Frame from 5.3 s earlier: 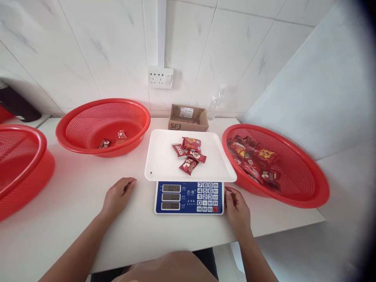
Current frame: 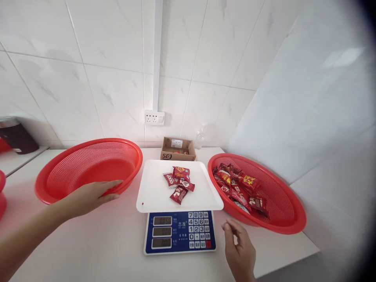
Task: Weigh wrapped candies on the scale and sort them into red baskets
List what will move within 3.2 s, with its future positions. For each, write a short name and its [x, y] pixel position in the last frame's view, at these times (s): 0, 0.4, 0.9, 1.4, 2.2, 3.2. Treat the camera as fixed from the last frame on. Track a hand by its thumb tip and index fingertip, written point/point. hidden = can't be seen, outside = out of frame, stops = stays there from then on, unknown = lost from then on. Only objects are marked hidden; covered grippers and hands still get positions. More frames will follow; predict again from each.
bunch of red wrapped candies: [180, 178] [178, 178] [185, 173] [190, 173] [183, 175] [96, 185]
dark red wrapped candy: [179, 194] [179, 194] [179, 194] [182, 192] [178, 184] [118, 188]
left hand: [119, 189]/[120, 181] [166, 191]/[175, 171] [175, 178]/[181, 164] [184, 199]/[186, 184] [182, 173]/[182, 173] unknown
right hand: [225, 223]/[223, 218] [185, 190]/[176, 172] [188, 179]/[180, 170] [195, 171]/[194, 164] [189, 172]/[186, 168] [234, 194]/[234, 179]

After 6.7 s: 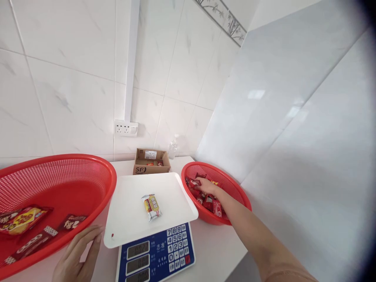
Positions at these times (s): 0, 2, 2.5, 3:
left hand: [97, 242]/[99, 233] [96, 237]/[101, 230] [96, 237]/[101, 231] [91, 236]/[96, 228]

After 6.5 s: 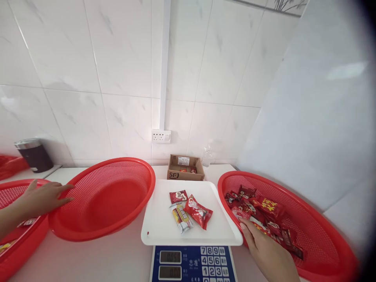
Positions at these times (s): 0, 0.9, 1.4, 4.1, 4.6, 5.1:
red plastic basket: [103, 198] [95, 198] stops
yellow and silver wrapped candy: [182, 217] [182, 217] [193, 211] [100, 209] stops
dark red and white wrapped candy: [179, 197] [179, 197] [196, 197] [83, 206] stops
bright red wrapped candy: [199, 211] [199, 211] [204, 210] [110, 184] stops
small red and white candy: hidden hidden hidden [242, 190] [173, 206] [173, 206]
small red and white candy: hidden hidden hidden hidden [191, 198] [184, 206]
red and black wrapped candy: hidden hidden hidden hidden [198, 212] [194, 223]
left hand: [74, 189]/[74, 188] [176, 240]/[187, 198] [200, 222]/[200, 203] unknown
right hand: [244, 227]/[239, 219] [245, 225]/[238, 218] [245, 226]/[239, 218] [241, 194]/[238, 191] [193, 200]/[192, 198] [193, 215]/[187, 204]

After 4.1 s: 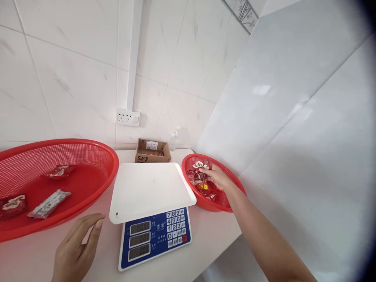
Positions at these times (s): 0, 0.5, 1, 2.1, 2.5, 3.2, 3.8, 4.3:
small red and white candy: [200, 165] [144, 184] stops
small red and white candy: hidden [164, 174] [158, 182] [162, 179] stops
red and black wrapped candy: hidden [168, 186] [166, 196] stops
red candy with gold lettering: hidden hidden hidden [205, 176] [211, 177] [180, 188] [142, 200] [142, 200]
right hand: [198, 169]/[196, 167] [162, 178]/[161, 176] [161, 191]/[156, 183] [203, 178]/[205, 175] [205, 180]/[205, 178] unknown

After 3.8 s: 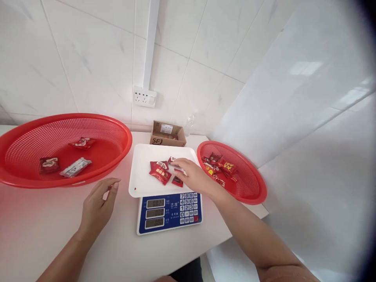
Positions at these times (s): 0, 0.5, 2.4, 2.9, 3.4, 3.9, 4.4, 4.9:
red and white patterned candy: hidden hidden hidden hidden hidden [214, 156] [171, 167] [171, 169]
left hand: [117, 185]/[119, 182] [119, 186]/[121, 183] [124, 185]/[122, 183] [126, 187]/[125, 184] [126, 188]/[126, 185] [127, 189]/[126, 186] stops
right hand: [174, 173]/[169, 167] [167, 187]/[160, 176] unknown

